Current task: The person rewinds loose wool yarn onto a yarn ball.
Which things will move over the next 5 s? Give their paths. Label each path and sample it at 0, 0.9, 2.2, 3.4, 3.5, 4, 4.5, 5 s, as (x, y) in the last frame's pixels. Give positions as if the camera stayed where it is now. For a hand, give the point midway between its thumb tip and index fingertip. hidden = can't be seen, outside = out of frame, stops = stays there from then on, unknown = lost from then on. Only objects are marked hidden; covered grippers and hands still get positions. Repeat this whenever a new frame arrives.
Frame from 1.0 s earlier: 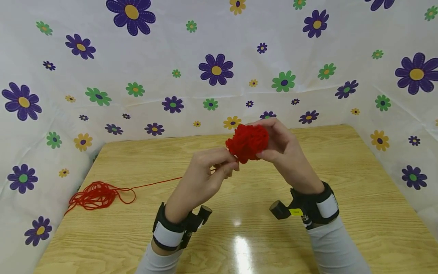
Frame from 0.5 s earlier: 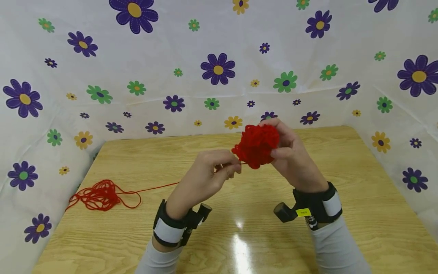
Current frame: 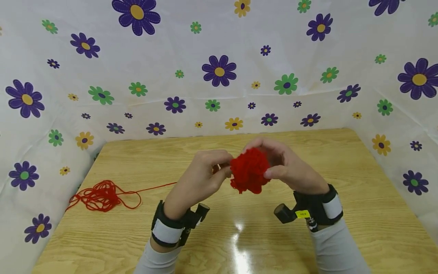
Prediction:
red yarn ball: (250, 170) (245, 180) (247, 149) (246, 159) (247, 162) (243, 169) (241, 173) (244, 165)
loose red yarn tangle: (101, 196) (106, 197) (113, 198) (115, 198) (115, 198) (117, 198) (118, 198) (129, 197)
left hand: (228, 168) (226, 166) (230, 167) (226, 165) (225, 164) stops
right hand: (244, 159) (234, 171) (237, 145) (240, 144) (239, 145) (236, 159) (229, 167) (226, 164)

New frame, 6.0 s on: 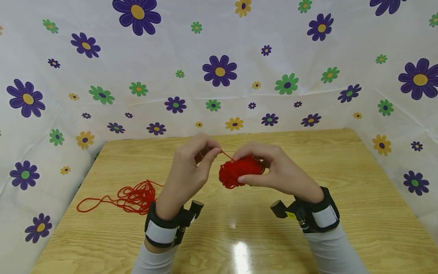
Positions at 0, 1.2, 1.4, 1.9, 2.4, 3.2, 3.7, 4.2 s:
red yarn ball: (241, 171) (251, 147) (257, 138) (271, 128) (274, 126) (253, 142) (241, 169) (237, 178)
loose red yarn tangle: (137, 197) (153, 197) (158, 197) (167, 198) (170, 197) (159, 202) (151, 206) (150, 206)
left hand: (214, 151) (229, 159) (232, 161) (239, 166) (239, 167) unknown
right hand: (229, 167) (250, 140) (257, 132) (268, 120) (271, 116) (249, 135) (229, 165) (227, 172)

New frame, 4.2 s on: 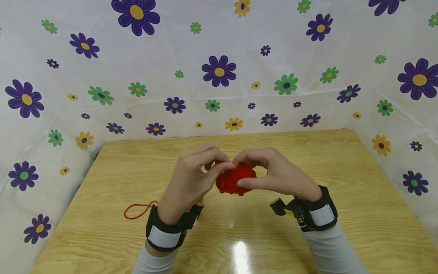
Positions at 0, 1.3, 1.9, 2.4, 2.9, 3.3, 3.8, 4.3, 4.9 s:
red yarn ball: (236, 179) (235, 179) (237, 179) (244, 163) (257, 135) (257, 130) (248, 135) (240, 149) (233, 181)
loose red yarn tangle: (149, 207) (203, 208) (203, 208) (203, 208) (209, 209) (210, 210) (209, 211) (199, 208) (198, 200)
left hand: (224, 165) (220, 159) (219, 158) (220, 156) (234, 164) (236, 167) (228, 167) (215, 163) (214, 160)
right hand: (227, 173) (232, 172) (233, 170) (242, 155) (258, 132) (256, 129) (243, 137) (231, 151) (227, 176)

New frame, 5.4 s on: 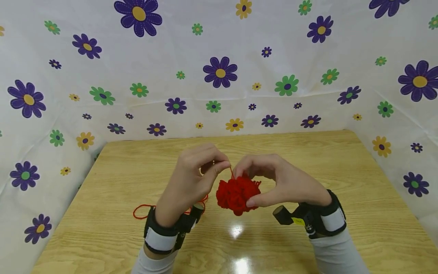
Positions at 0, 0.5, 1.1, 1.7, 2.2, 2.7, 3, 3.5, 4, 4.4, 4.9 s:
red yarn ball: (238, 195) (240, 196) (241, 181) (246, 163) (252, 143) (252, 140) (249, 146) (239, 166) (236, 180) (236, 180) (245, 176)
loose red yarn tangle: (203, 202) (203, 202) (204, 202) (206, 201) (216, 203) (214, 213) (212, 213) stops
right hand: (233, 186) (237, 190) (239, 173) (239, 159) (244, 142) (243, 141) (241, 145) (230, 164) (229, 175) (233, 174) (243, 171)

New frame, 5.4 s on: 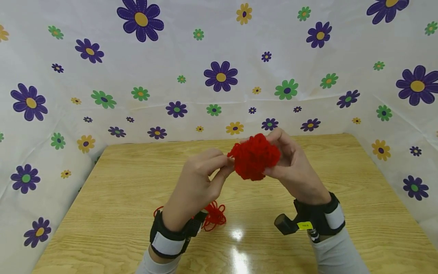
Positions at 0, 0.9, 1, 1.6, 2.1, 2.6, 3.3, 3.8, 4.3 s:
red yarn ball: (255, 157) (255, 145) (254, 144) (250, 147) (249, 159) (245, 182) (250, 186) (256, 177) (264, 153)
left hand: (228, 167) (234, 172) (233, 171) (228, 169) (222, 165) (220, 164) (224, 167) (225, 167) unknown
right hand: (253, 155) (252, 145) (251, 144) (243, 148) (239, 159) (238, 177) (246, 179) (252, 169) (261, 146)

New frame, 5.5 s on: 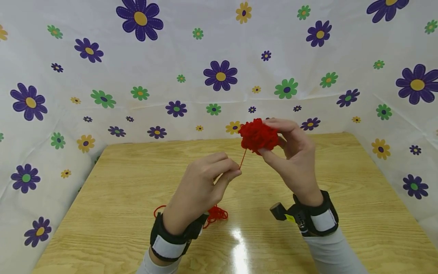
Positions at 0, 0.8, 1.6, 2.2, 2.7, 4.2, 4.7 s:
red yarn ball: (259, 136) (250, 154) (244, 184) (249, 183) (250, 175) (252, 145) (246, 159)
left hand: (232, 172) (220, 166) (219, 164) (223, 165) (226, 165) (232, 170) (220, 162)
right hand: (255, 136) (241, 153) (242, 177) (247, 177) (248, 169) (251, 147) (244, 156)

